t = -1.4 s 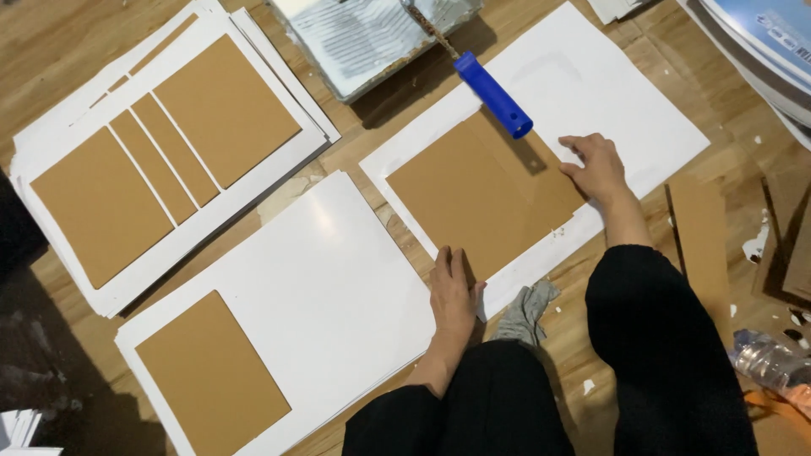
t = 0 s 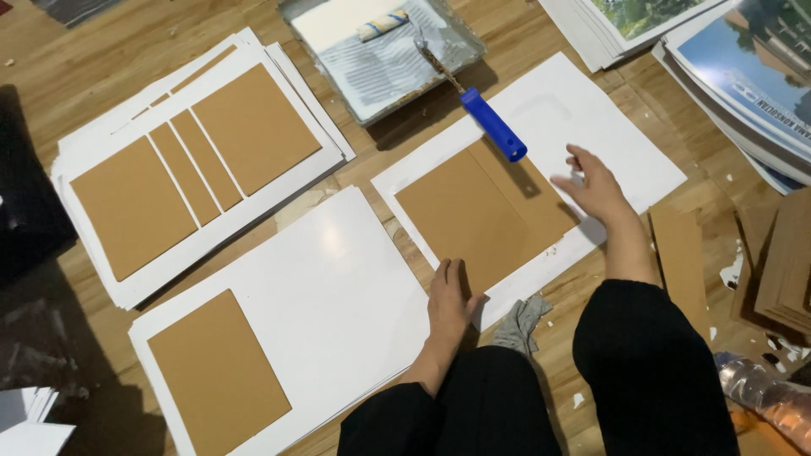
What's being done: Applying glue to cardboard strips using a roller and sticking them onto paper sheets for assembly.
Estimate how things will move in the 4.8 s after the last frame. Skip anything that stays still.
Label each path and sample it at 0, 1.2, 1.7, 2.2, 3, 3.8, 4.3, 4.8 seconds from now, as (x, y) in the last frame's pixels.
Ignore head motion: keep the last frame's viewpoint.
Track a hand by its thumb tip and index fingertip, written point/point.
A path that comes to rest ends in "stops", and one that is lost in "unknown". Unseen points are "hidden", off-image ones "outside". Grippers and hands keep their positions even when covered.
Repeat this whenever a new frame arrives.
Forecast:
paint roller with blue handle: (450, 79) (579, 261) (503, 239) (592, 351) (579, 335) (560, 239) (613, 306) (553, 175)
left hand: (484, 296)/(456, 259) outside/(409, 423) outside/(418, 428) outside/(409, 423) outside/(404, 427) outside/(401, 427) outside/(399, 426) outside/(411, 446)
right hand: (554, 190)/(569, 151) (700, 393)/(672, 326) (580, 321)/(548, 284) outside/(666, 410) (706, 455)/(640, 393) (651, 326)/(611, 280) (736, 434)/(691, 371) (656, 283)/(625, 230)

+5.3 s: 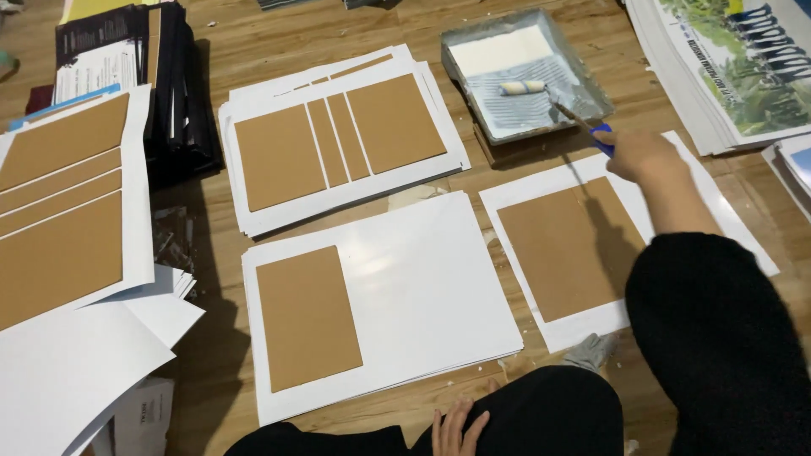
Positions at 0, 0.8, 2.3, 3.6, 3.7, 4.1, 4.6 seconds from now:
paint roller with blue handle: (570, 115) (727, 225) (707, 301) (693, 228) (696, 247) (755, 343) (768, 359)
left hand: (510, 448)/(488, 409) outside/(479, 414) stops
right hand: (621, 163)/(594, 133) outside (806, 406)/(777, 356) (765, 306)/(740, 269) (780, 329)/(752, 289) outside outside

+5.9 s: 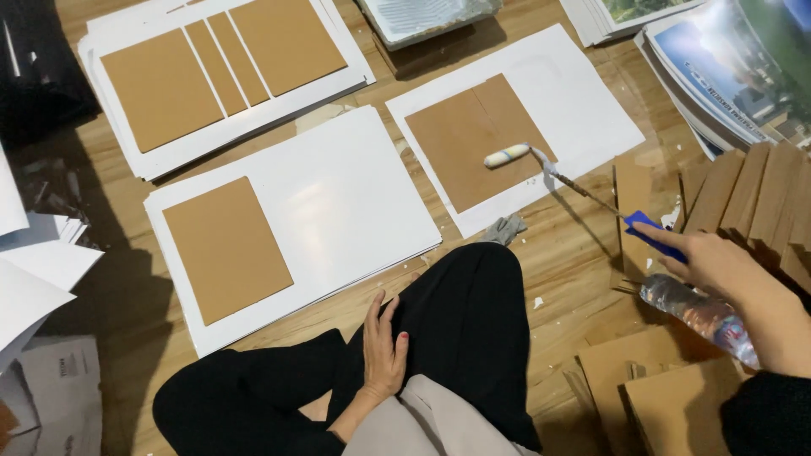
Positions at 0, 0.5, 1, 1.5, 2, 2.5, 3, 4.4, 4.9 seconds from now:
paint roller with blue handle: (577, 187) (522, 107) (527, 161) (520, 191) (472, 141) (557, 252) (587, 201) (525, 51) (460, 28)
left hand: (402, 334)/(396, 299) (403, 330)/(396, 295) (403, 330)/(398, 297) (397, 331)/(393, 297) (398, 330)/(392, 296) (401, 334)/(396, 300) (397, 335)/(392, 301) (394, 325)/(394, 296) (426, 215)/(435, 216)
right hand: (664, 258)/(636, 222) (581, 159)/(561, 131) (588, 220)/(565, 190) (598, 253)/(575, 217) (539, 204)/(516, 175) (649, 349)/(627, 301) (672, 282)/(651, 240) (586, 134)/(587, 93) (509, 117)/(507, 112)

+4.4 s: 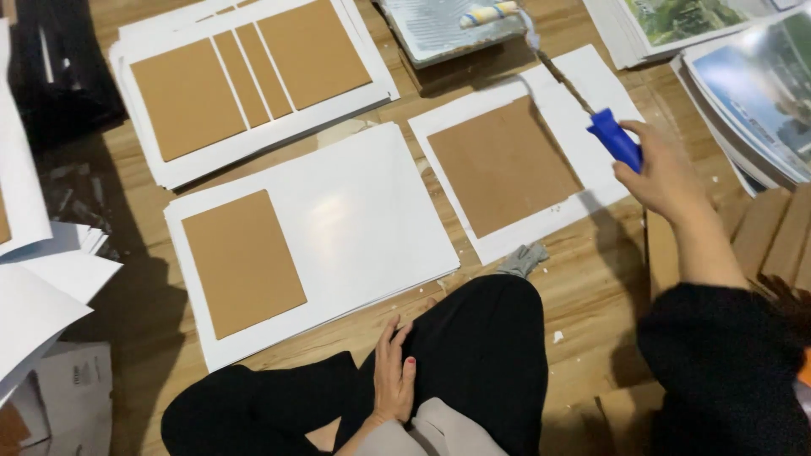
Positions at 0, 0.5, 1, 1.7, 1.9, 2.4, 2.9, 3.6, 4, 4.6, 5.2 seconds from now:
paint roller with blue handle: (559, 76) (490, 47) (490, 47) (490, 47) (490, 47) (490, 47) (490, 47) hidden hidden hidden hidden
narrow brown cardboard strip: (547, 143) (547, 143) (543, 158) (496, 182) (405, 186) (319, 236) stops
left hand: (408, 356)/(409, 323) (445, 238)/(454, 238) (466, 238)/(463, 242) (468, 222)/(463, 226) (414, 215)/(412, 224) (326, 262)/(327, 267) (309, 280)/(310, 277) (288, 273)/(275, 250) (298, 274)/(286, 248) stops
right hand: (620, 169)/(624, 125) (536, 141)/(534, 136) (578, 190)/(590, 194) (533, 227)/(538, 227) (456, 236)/(463, 238) (348, 285)/(352, 281) (330, 255)/(334, 255) (332, 250)/(333, 251) (327, 250)/(329, 251) stops

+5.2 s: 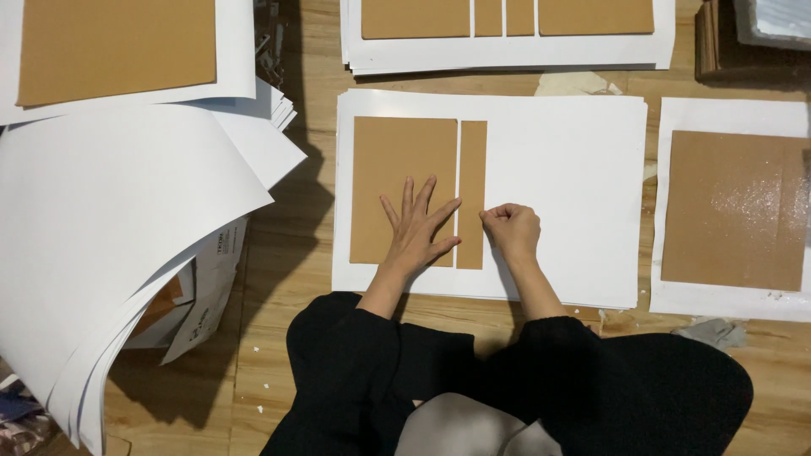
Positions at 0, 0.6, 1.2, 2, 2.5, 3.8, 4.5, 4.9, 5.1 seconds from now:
left hand: (462, 240)/(460, 201) (462, 237)/(458, 197) (354, 267)/(344, 228) (354, 266)/(352, 237) stops
right hand: (484, 214)/(490, 219) (485, 215)/(489, 218) (453, 269)/(458, 265) (456, 268)/(456, 265) stops

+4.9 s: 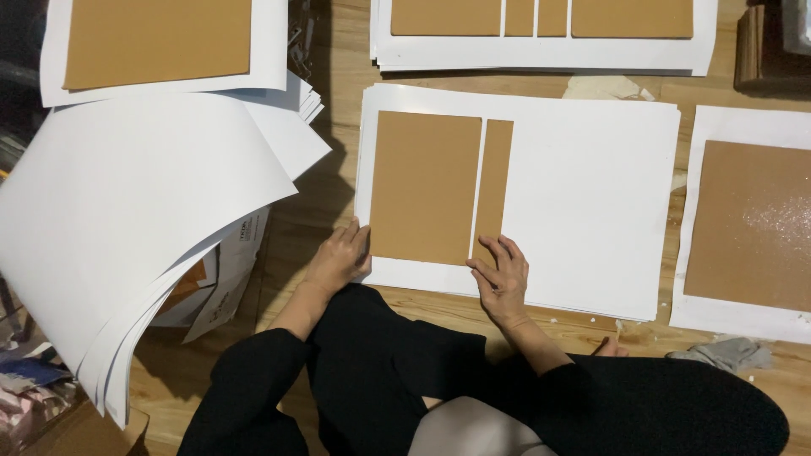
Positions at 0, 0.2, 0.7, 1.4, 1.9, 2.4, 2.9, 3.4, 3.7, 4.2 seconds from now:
left hand: (368, 257)/(367, 228) (367, 257)/(367, 228) (368, 256)/(368, 227) (367, 256)/(368, 226) (359, 262)/(369, 250) (443, 246)/(444, 220) (477, 252)/(482, 213) (478, 251)/(480, 209) (479, 250)/(480, 208) (466, 248)/(464, 206)
right hand: (473, 269)/(466, 263) (473, 269)/(466, 262) (472, 269)/(466, 262) (472, 268)/(466, 262) (477, 265)/(479, 254) (469, 268)/(498, 224) stops

